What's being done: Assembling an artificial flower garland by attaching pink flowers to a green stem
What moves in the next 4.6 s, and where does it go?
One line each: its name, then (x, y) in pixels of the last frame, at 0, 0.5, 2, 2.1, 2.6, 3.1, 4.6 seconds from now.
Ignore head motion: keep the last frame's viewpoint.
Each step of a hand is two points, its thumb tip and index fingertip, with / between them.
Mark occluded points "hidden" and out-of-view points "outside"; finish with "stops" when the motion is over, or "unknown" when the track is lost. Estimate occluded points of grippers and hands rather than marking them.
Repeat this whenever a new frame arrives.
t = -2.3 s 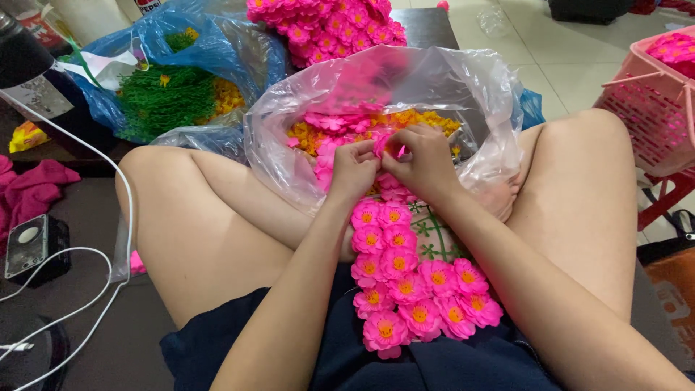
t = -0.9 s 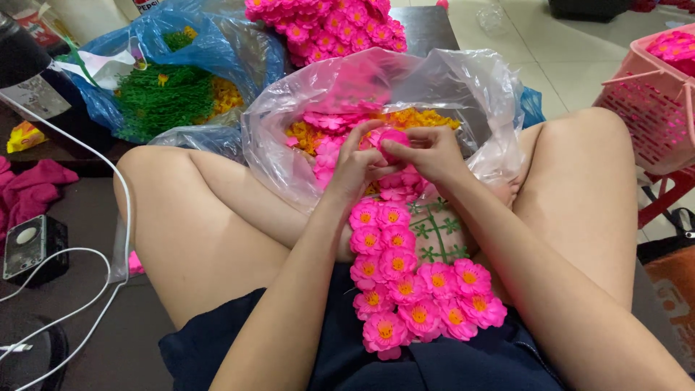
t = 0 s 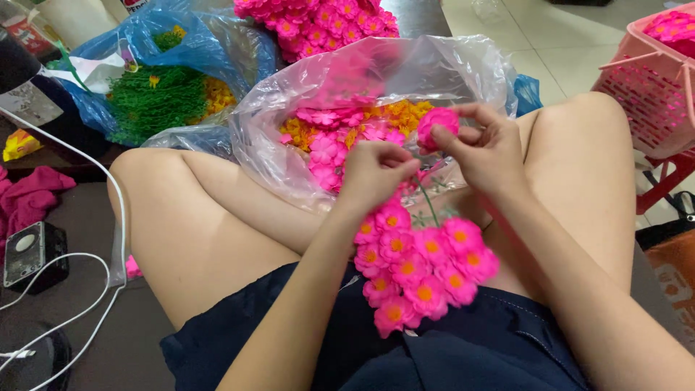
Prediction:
pink artificial flower: (438, 127) (401, 165) (415, 157) (416, 158) (445, 189) (450, 185) (450, 185)
left hand: (421, 167)/(415, 158) (400, 152)/(406, 142) (406, 166)/(414, 155) (408, 167)/(416, 157) (427, 192)/(436, 181) (441, 171)/(444, 166) (371, 139)/(364, 137)
right hand: (430, 129)/(440, 112) (411, 157)/(416, 157) (414, 154)/(424, 161) (415, 157)/(424, 162) (418, 165)/(425, 154) (405, 127)/(404, 124) (406, 121)/(408, 114)

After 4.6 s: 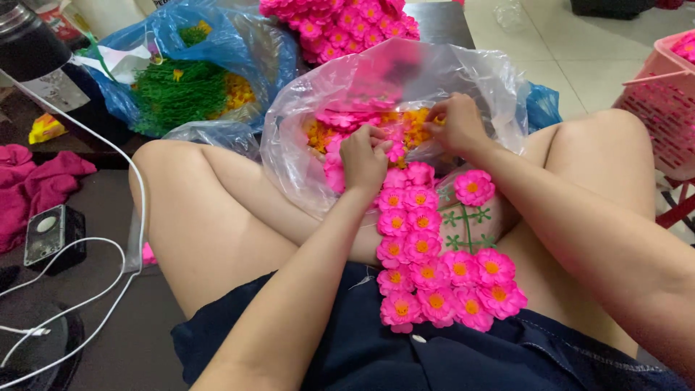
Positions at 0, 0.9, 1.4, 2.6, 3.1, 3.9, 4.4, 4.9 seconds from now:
right hand: (426, 126)/(428, 119) (421, 119)/(435, 111) (391, 160)/(391, 139) (405, 144)/(403, 144) (410, 124)/(425, 120) (399, 138)/(401, 132) (400, 146)/(399, 134) (401, 145)/(402, 131)

